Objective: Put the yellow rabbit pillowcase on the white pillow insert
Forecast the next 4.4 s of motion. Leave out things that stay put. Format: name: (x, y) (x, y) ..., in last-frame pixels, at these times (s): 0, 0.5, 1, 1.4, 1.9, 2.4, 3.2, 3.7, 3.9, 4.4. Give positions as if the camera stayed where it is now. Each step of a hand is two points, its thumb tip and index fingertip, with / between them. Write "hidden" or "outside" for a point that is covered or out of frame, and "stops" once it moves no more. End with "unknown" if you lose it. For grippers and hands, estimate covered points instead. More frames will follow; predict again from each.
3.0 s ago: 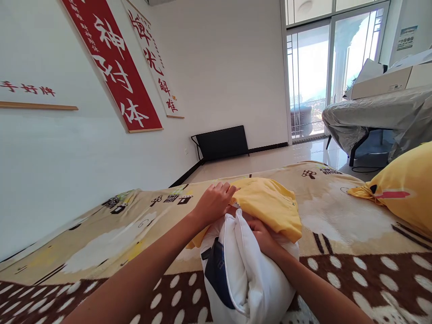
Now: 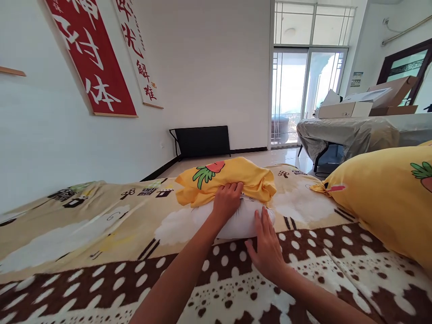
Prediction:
yellow rabbit pillowcase: (226, 176) (201, 132) (178, 118) (183, 130) (188, 132) (193, 135) (207, 139) (202, 140) (203, 133) (170, 262)
white pillow insert: (236, 219) (211, 195) (214, 186) (207, 188) (204, 189) (201, 189) (223, 197) (211, 192) (206, 182) (189, 186)
left hand: (236, 191)/(240, 188) (249, 156)/(256, 155) (229, 125)/(233, 121) (246, 137)/(248, 140) (267, 157)/(262, 161) (256, 157)/(253, 163) (200, 173)/(200, 159) (155, 173)/(149, 161) unknown
right hand: (250, 234)/(255, 210) (224, 195)/(239, 168) (218, 157)/(224, 143) (224, 187)/(231, 165) unknown

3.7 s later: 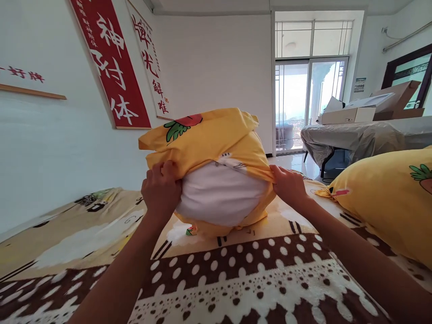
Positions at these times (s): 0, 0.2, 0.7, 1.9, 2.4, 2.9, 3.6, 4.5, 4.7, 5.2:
yellow rabbit pillowcase: (213, 148) (213, 143) (189, 248) (209, 225) (210, 216) (199, 234) (197, 241) (211, 227) (210, 230) (206, 248)
white pillow insert: (219, 193) (215, 185) (203, 187) (212, 185) (219, 250) (220, 294) hidden (237, 284) (233, 293) (238, 290)
right hand: (278, 181)/(271, 171) (268, 175)/(266, 177) (248, 191)/(251, 197) (280, 181)/(278, 176) (290, 223)/(286, 225) (302, 253)/(302, 262) (278, 183)/(279, 183) (307, 161)/(298, 168) (281, 186)/(281, 183) (285, 164)/(286, 169)

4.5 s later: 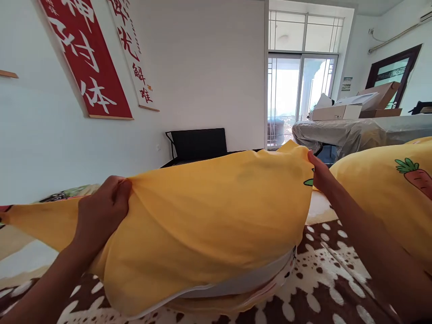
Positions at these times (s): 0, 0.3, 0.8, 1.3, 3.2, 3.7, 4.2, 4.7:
yellow rabbit pillowcase: (206, 225) (205, 228) (202, 249) (211, 233) (218, 212) (211, 185) (229, 234) (244, 242)
white pillow insert: (236, 283) (232, 294) (238, 290) (243, 286) (223, 262) (218, 222) (228, 187) (243, 210)
left hand: (128, 185)/(127, 193) (139, 182)/(137, 195) (251, 212)/(234, 172) (249, 189)/(244, 187) unknown
right hand: (305, 154)/(294, 162) (279, 180)/(279, 177) (284, 157)/(284, 163) (320, 135)/(307, 144) (299, 225)/(289, 207) (291, 195)/(289, 191) unknown

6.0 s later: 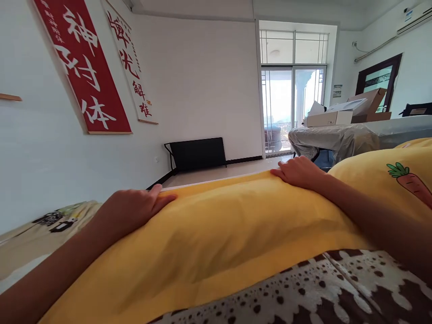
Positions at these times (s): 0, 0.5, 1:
yellow rabbit pillowcase: (219, 234) (219, 259) (221, 221)
left hand: (172, 200)/(159, 193) (164, 232)/(139, 233) (164, 197)/(153, 210)
right hand: (271, 174)/(281, 173) (287, 202)/(299, 199) (277, 177)/(287, 180)

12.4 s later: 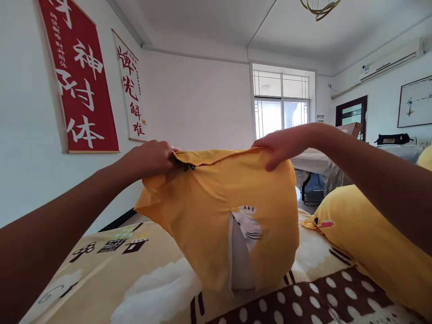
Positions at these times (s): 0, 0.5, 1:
yellow rabbit pillowcase: (219, 212) (217, 221) (218, 192)
white pillow insert: (240, 257) (248, 253) (226, 223)

